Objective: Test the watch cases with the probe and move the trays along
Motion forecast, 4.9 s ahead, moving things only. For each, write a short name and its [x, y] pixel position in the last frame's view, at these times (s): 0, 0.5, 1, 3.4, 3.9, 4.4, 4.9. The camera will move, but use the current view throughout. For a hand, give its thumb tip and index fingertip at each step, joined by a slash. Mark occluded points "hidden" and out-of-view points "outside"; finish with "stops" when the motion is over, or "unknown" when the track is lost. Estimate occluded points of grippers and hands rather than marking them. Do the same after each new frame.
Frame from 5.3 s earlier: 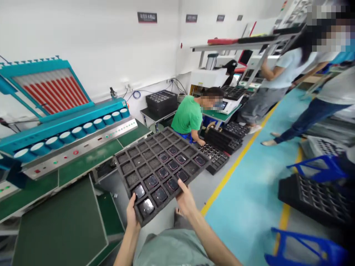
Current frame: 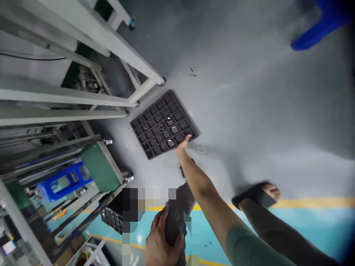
left hand: [175, 236]/[164, 210] [195, 235]/[180, 216] [343, 131]/[324, 120] unknown

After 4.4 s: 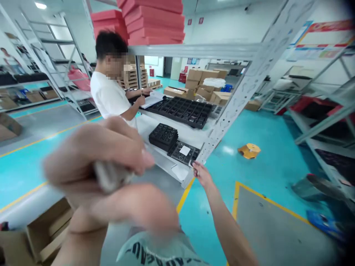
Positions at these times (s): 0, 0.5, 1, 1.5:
pale metallic watch case: [141, 168] [159, 115] [175, 101] [173, 100]

